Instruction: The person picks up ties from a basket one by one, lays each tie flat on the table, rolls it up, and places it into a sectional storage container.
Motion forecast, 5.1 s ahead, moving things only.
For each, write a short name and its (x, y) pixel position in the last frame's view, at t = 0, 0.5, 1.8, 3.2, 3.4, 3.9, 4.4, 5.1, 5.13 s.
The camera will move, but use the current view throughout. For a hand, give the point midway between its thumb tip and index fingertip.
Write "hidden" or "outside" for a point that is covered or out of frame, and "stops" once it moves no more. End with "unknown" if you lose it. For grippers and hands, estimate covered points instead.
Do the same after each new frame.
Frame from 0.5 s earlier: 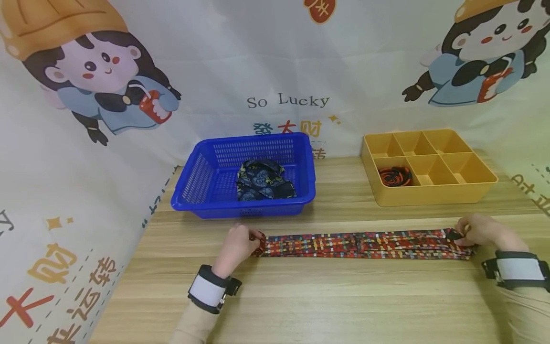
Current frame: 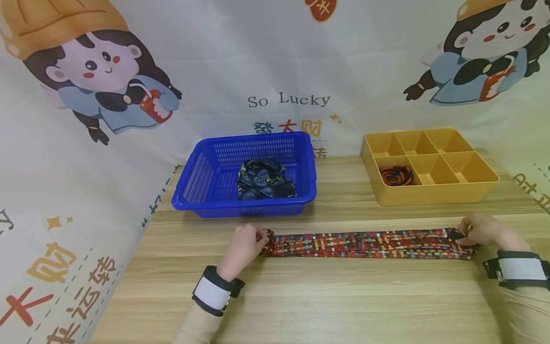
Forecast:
red multicolored checkered tie: (365, 244) (360, 245) (374, 245) (373, 241) (371, 241) (369, 241) (366, 241) (340, 247) (342, 248)
left hand: (262, 236) (265, 231) (274, 239) (281, 245) (280, 245) (287, 246) (287, 246) (279, 248) (279, 248)

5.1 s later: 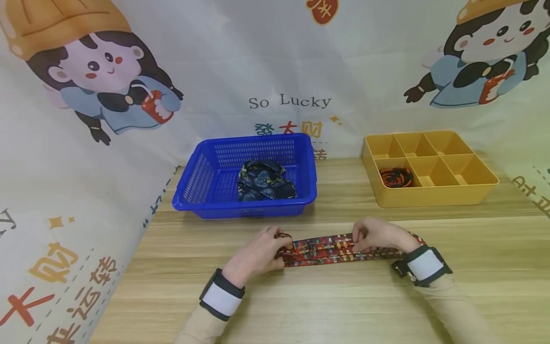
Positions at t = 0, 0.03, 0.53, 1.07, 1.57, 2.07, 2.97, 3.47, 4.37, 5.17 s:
red multicolored checkered tie: (339, 248) (342, 249) (351, 247) (351, 247) (354, 247) (352, 247) (365, 240) (369, 240) (351, 246) (356, 245)
left hand: (279, 249) (279, 249) (285, 244) (288, 249) (292, 246) (298, 245) (299, 245) (305, 246) (305, 247) (318, 246)
right hand: (343, 241) (347, 241) (390, 233) (389, 234) (390, 233) (360, 227) (302, 242) (304, 243) (375, 235) (377, 236)

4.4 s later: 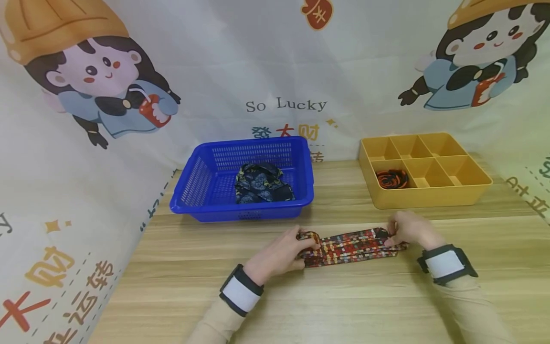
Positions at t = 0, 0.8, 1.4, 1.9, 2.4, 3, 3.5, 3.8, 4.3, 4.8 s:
red multicolored checkered tie: (348, 247) (353, 246) (360, 245) (362, 242) (354, 247) (343, 249) (343, 248) (348, 244) (348, 244) (336, 240)
left hand: (303, 248) (315, 248) (327, 250) (333, 246) (328, 248) (328, 245) (333, 246) (333, 244) (333, 243) (317, 228)
right hand: (372, 236) (374, 236) (374, 235) (373, 234) (346, 229) (332, 246) (332, 242) (337, 236) (347, 230) (325, 234)

